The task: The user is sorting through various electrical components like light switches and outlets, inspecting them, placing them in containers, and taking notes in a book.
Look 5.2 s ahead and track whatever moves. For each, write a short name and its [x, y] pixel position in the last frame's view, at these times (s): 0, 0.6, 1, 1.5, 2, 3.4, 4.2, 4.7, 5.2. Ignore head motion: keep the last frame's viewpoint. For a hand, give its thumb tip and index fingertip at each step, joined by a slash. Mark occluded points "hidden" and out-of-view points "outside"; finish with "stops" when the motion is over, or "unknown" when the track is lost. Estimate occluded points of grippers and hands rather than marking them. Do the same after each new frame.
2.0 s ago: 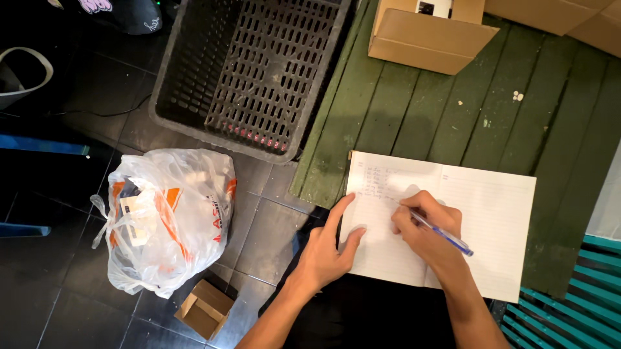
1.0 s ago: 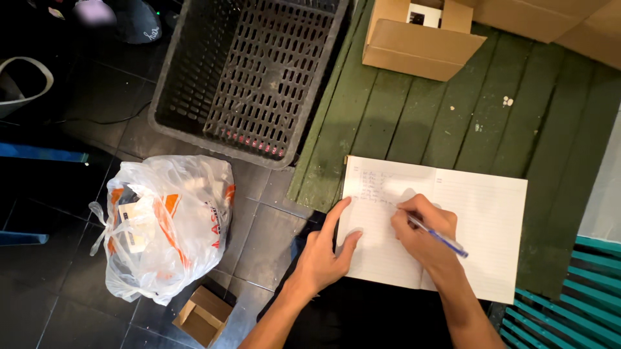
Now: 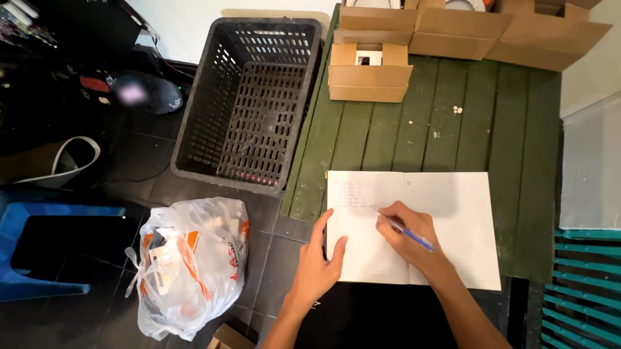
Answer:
blue and clear ballpoint pen: [404, 230] [473, 192] [466, 161] hidden hidden [462, 145] stops
notebook with black cover: [408, 229] [423, 204] [450, 172] [444, 165] stops
small brown cardboard box: [231, 339] [231, 339] [231, 339] [231, 339] [239, 345] [417, 202] [403, 200] [400, 199] [348, 197]
left hand: [343, 237]/[334, 210] [366, 210]/[354, 181] [402, 172]/[388, 142] [227, 271]/[219, 260] [262, 348]/outside [377, 231]/[405, 232] [396, 237]/[387, 167] [395, 249]/[394, 163] [299, 177]/[306, 165]
right hand: [382, 221]/[381, 220] [457, 182]/[461, 164] [474, 150]/[461, 136] unknown

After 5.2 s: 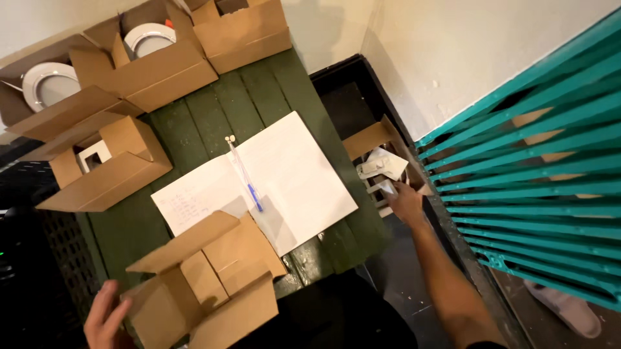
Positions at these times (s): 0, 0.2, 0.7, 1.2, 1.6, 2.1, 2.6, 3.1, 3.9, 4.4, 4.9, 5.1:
small brown cardboard box: [207, 283] [208, 287] [236, 270] [243, 268] [250, 260] [230, 277] [219, 304] [244, 264] [244, 255] [237, 265] [245, 301] [247, 313]
white rectangular switch frame: [382, 198] [380, 193] [438, 137] [227, 275] [224, 280] [230, 271] [230, 271] [230, 271] hidden hidden hidden hidden
white switch mechanism with mounting plate: [373, 169] [373, 169] [373, 169] [373, 169] [373, 169] [373, 169] [379, 169] [417, 147] [227, 269] [233, 272] stops
left hand: [124, 323]/[131, 296] [143, 344]/[120, 295] [140, 340]/[135, 289] [148, 339]/[141, 297] [167, 318]/[158, 286] [161, 323]/[164, 292] [172, 346]/[167, 325] [153, 321]/[172, 283] [155, 316]/[169, 297] [168, 310]/[170, 285] unknown
right hand: [385, 193]/[393, 183] [380, 187]/[388, 182] [478, 164]/[475, 208] [244, 274]/[229, 245] [251, 273]/[232, 252] [411, 157]/[412, 148] [389, 162]/[396, 165] [438, 161]/[453, 128] [231, 284]/[217, 256] [418, 145]/[419, 133] [390, 179]/[396, 161] [393, 176]/[395, 158]

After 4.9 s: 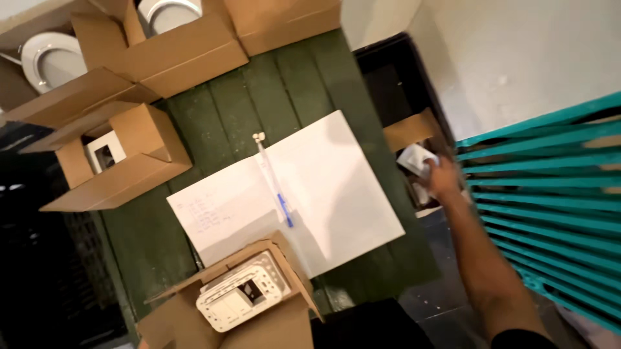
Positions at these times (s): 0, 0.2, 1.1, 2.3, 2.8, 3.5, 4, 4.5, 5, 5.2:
small brown cardboard box: [250, 304] [253, 310] [225, 325] [226, 313] [222, 340] [238, 298] [233, 294] [230, 292] [213, 329] [211, 341]
white rectangular switch frame: hidden hidden hidden hidden hidden [188, 332] [198, 293] [172, 312] [186, 318] [186, 318]
white switch mechanism with mounting plate: [240, 298] [240, 298] hidden [208, 291] [207, 330] [200, 331] [205, 303] [193, 316] [190, 348] [190, 348]
white light switch plate: [417, 160] [418, 157] [221, 346] [216, 335] outside outside [215, 347] outside outside outside
right hand: [415, 180]/[423, 160] [419, 178]/[423, 158] outside/[223, 330] outside/[216, 289] outside/[191, 308] outside/[219, 343] [229, 329]/[232, 324] [211, 338]/[190, 298] outside/[173, 344] [263, 285]/[262, 258]

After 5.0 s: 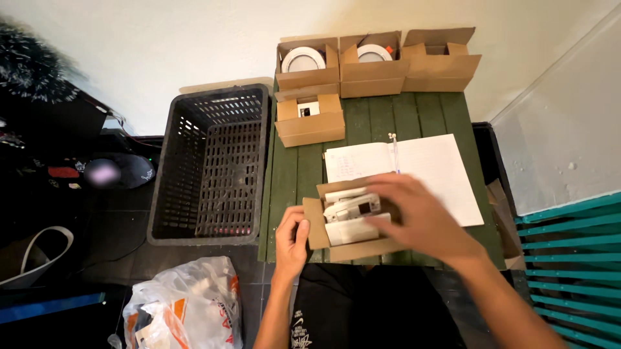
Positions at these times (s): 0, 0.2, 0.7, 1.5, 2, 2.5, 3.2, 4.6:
small brown cardboard box: [355, 219] [360, 219] [353, 223] [354, 226] [356, 225] [355, 223] [354, 233] [393, 149]
left hand: [303, 218]/[309, 231] [311, 220]/[312, 221] [325, 220]/[309, 192] [334, 220]/[320, 206] [338, 219]/[338, 197] [344, 225]/[334, 194] [342, 233]/[345, 210] [382, 181]/[380, 128]
right hand: [369, 220]/[367, 189] [407, 193]/[407, 182] [383, 215]/[388, 193] [366, 261]/[377, 189] [368, 237]/[378, 192] [364, 238]/[372, 215] [365, 230]/[373, 201] [400, 146]/[407, 129]

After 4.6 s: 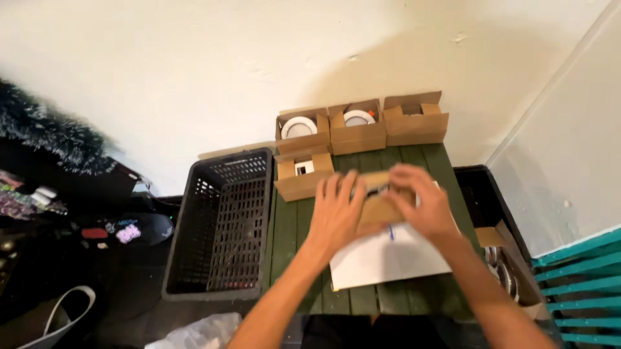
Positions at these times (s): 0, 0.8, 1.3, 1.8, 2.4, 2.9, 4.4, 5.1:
blue and clear ballpoint pen: [391, 231] [391, 231] [391, 231] [445, 215] [408, 249] [454, 257] [378, 200] [390, 206]
notebook with black cover: [393, 247] [393, 247] [393, 247] [383, 238] [374, 271] [390, 257] [394, 251] [394, 251]
small brown cardboard box: [377, 199] [371, 160] [363, 162] stops
left hand: [373, 228]/[363, 182] [371, 179]/[357, 145] [383, 240]/[363, 213] [357, 259]/[342, 246] [339, 286]/[329, 260] [427, 306]/[422, 272] [359, 201]/[366, 199] [347, 257]/[346, 248]
right hand: [383, 196]/[387, 181] [372, 146]/[377, 136] [380, 212]/[390, 198] [424, 233]/[434, 223] [411, 271]/[412, 256] [451, 266]/[448, 255] [394, 197]/[390, 196] [422, 237]/[418, 229]

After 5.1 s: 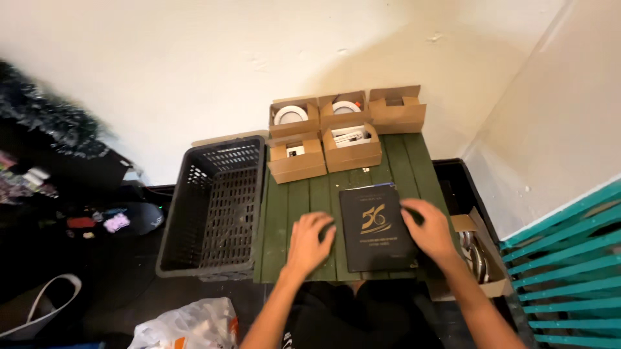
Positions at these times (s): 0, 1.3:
left hand: [334, 229]/[334, 222] [325, 304]/[317, 276]
right hand: [402, 212]/[399, 205] [405, 251]/[402, 241]

